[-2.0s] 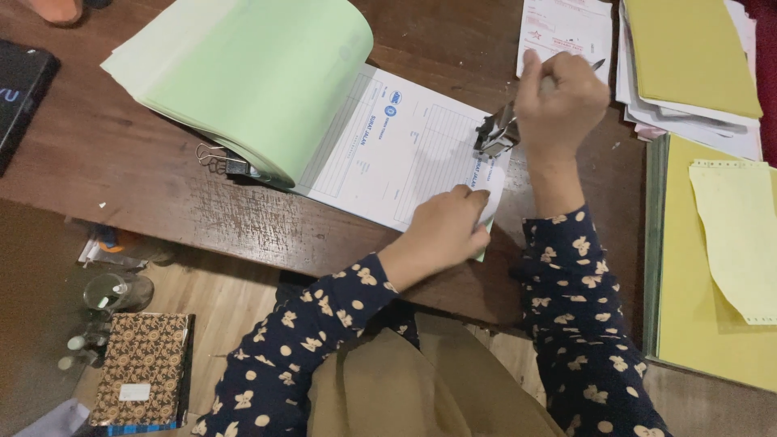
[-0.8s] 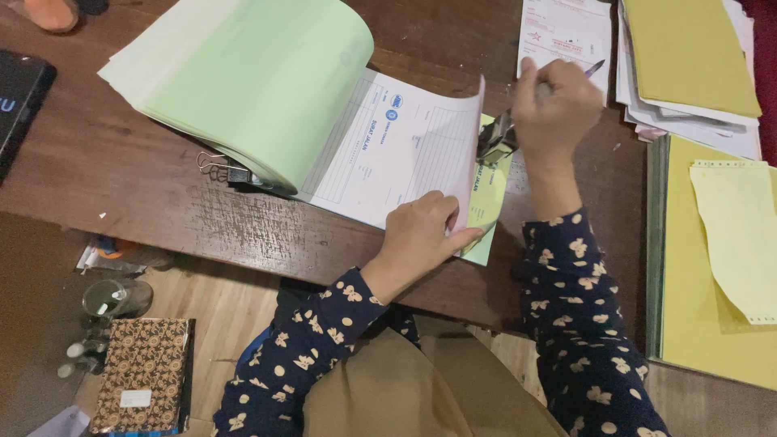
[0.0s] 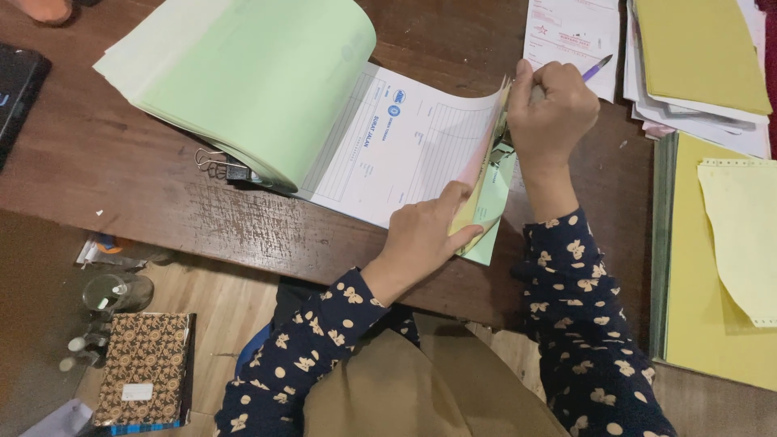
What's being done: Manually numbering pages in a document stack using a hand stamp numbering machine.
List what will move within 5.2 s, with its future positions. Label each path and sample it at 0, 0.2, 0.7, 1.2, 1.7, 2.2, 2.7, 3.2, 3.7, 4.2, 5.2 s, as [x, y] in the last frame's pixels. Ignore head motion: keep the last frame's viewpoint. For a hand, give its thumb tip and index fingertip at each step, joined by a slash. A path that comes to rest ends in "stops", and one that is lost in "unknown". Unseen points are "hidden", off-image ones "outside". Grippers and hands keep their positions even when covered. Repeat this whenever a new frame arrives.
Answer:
metal hand numbering stamp: [503, 142] [504, 137] [538, 123] [514, 129] [501, 144] [498, 158] [499, 140] [507, 135] [508, 144] [532, 125] [505, 147]
left hand: [483, 230]/[461, 200] [481, 231]/[488, 193] [484, 229]/[449, 230] [481, 230]/[458, 227] [480, 231]/[472, 221] [479, 233]/[481, 194] [484, 232]/[448, 228] [482, 233]/[470, 229] [486, 235]/[477, 196] [486, 238]/[446, 236] [485, 237]/[472, 228]
right hand: [527, 64]/[532, 97] [528, 62]/[534, 97] [591, 34]/[592, 85] [554, 47]/[553, 88] [530, 65]/[532, 98] [523, 69]/[527, 101] [529, 61]/[533, 97] [539, 60]/[543, 102] [527, 61]/[534, 98] [587, 36]/[584, 86] [534, 65]/[538, 100]

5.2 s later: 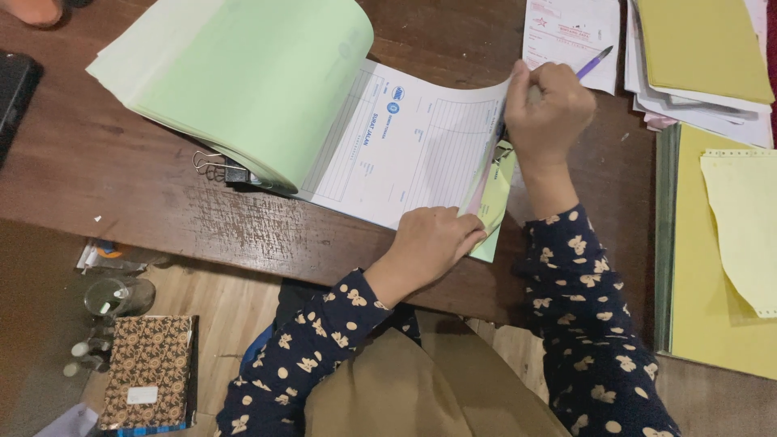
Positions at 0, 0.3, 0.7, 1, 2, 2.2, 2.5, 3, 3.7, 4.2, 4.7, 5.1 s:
metal hand numbering stamp: [503, 146] [523, 131] [494, 141] [497, 131] [495, 134] [494, 138] [553, 115] [510, 125] [509, 122] [577, 113] [578, 123] [502, 141]
left hand: [485, 237]/[471, 228] [489, 245]/[447, 243] [464, 234]/[491, 194] [485, 249]/[479, 227] [271, 126]/[246, 78] [263, 129]/[243, 84] [243, 131]/[238, 89] outside outside [506, 238]/[483, 220] [484, 229]/[472, 220] [488, 238]/[477, 167]
right hand: [529, 63]/[535, 98] [576, 43]/[576, 91] [519, 71]/[523, 99] [529, 57]/[535, 101] [520, 60]/[522, 97] [523, 62]/[525, 97] [623, 25]/[614, 77] [542, 55]/[555, 82] [543, 44]/[552, 81] [681, 15]/[669, 77] [656, 14]/[648, 71] [526, 55]/[532, 85]

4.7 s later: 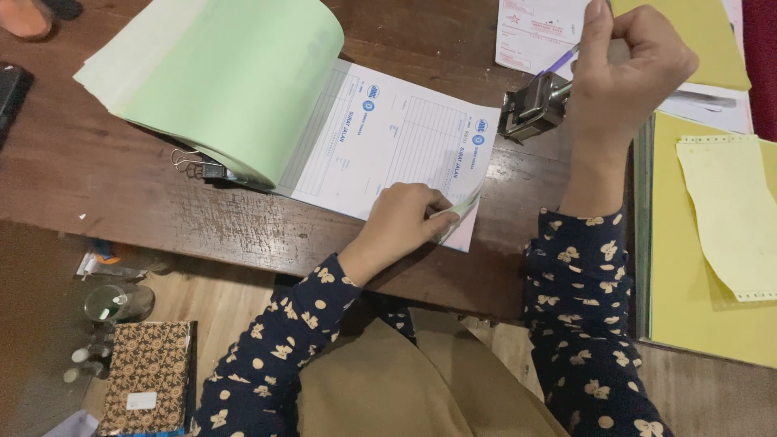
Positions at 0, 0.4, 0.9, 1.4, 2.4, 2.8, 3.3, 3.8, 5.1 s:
metal hand numbering stamp: [538, 107] [472, 131] [502, 107] [468, 124] [486, 114] [468, 141] [473, 129] [483, 118] [483, 119]
left hand: [457, 217]/[447, 210] [462, 226]/[447, 155] [456, 218]/[429, 219] [453, 219]/[439, 212] [454, 217]/[437, 215] [456, 223]/[451, 174] [458, 222]/[435, 194] [459, 223]/[425, 218] [459, 224]/[437, 219]
right hand: outside/[601, 53] [489, 44]/[498, 74] [540, 18]/[543, 60] [497, 46]/[501, 83] [528, 27]/[532, 72] [487, 52]/[495, 84] [493, 50]/[500, 84] [522, 32]/[525, 74] [525, 32]/[526, 75]

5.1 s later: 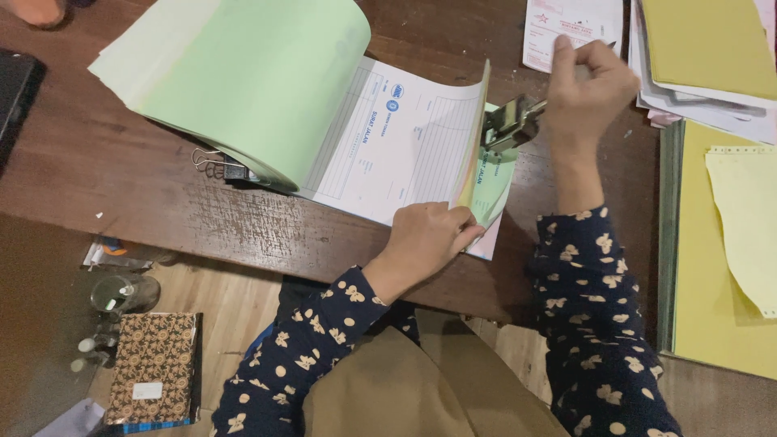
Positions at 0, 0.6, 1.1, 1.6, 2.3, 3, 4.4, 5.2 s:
metal hand numbering stamp: [512, 124] [493, 129] [493, 138] [577, 108] [501, 128] [541, 115] [497, 139] [537, 116]
left hand: [483, 231]/[460, 225] [71, 75]/[42, 57] [511, 255]/[486, 220] [485, 231]/[467, 230] [480, 232]/[465, 225] [465, 232]/[457, 216] [485, 265]/[478, 225] [424, 207]/[401, 213]
right hand: [563, 35]/[561, 80] [523, 47]/[530, 82] [523, 55]/[527, 89] [676, 4]/[664, 67] [536, 43]/[535, 86] [618, 17]/[608, 71] [522, 57]/[528, 88] [589, 22]/[593, 74]

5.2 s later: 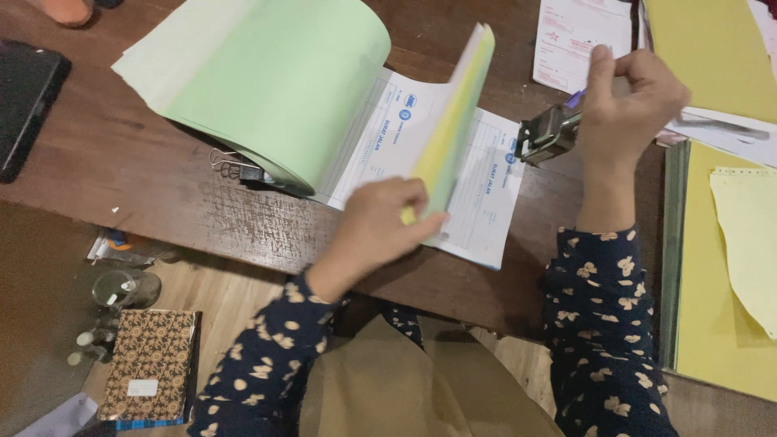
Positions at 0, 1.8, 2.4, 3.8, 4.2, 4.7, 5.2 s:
metal hand numbering stamp: [550, 132] [535, 126] [505, 146] [552, 125] [506, 149] [515, 145] [511, 138]
left hand: [438, 214]/[415, 219] outside [507, 257]/[508, 199] [492, 233]/[457, 226] [491, 235]/[482, 223] [497, 236]/[461, 228] [490, 232]/[479, 224]
right hand: [605, 45]/[607, 95] [584, 42]/[585, 93] [536, 69]/[545, 100] [627, 41]/[622, 94] [533, 77]/[537, 106] [542, 68]/[546, 100] [544, 68]/[550, 107]

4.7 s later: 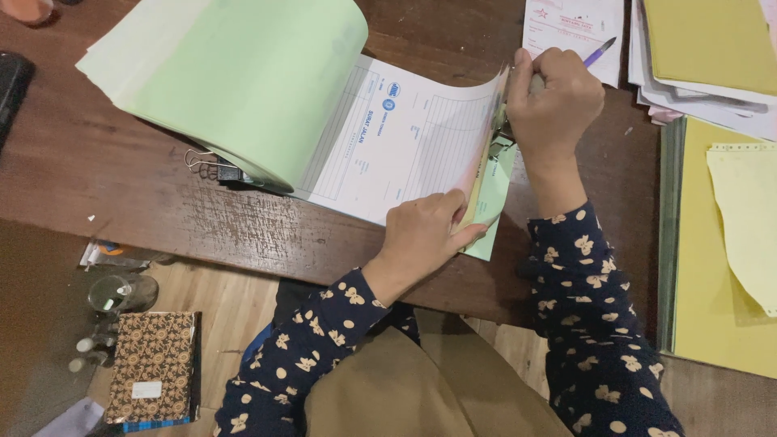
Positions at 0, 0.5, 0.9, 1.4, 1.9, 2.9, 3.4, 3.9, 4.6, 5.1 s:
metal hand numbering stamp: [503, 134] [498, 126] [504, 127] [535, 114] [522, 121] [499, 148] [523, 118] [498, 139] [497, 138] [499, 146]
left hand: [487, 230]/[450, 223] [480, 225]/[469, 217] [485, 231]/[452, 214] [486, 228]/[448, 227] [481, 228]/[456, 225] [484, 229]/[468, 191] [480, 225]/[456, 221] [480, 226]/[478, 212] [481, 227]/[465, 223] [480, 228]/[491, 185]
right hand: [527, 51]/[532, 84] [530, 50]/[538, 92] [536, 49]/[543, 89] [604, 22]/[603, 73] [575, 30]/[572, 77] [516, 63]/[523, 98] [576, 25]/[576, 78] [518, 58]/[523, 90] [520, 59]/[525, 92] [516, 61]/[521, 97]

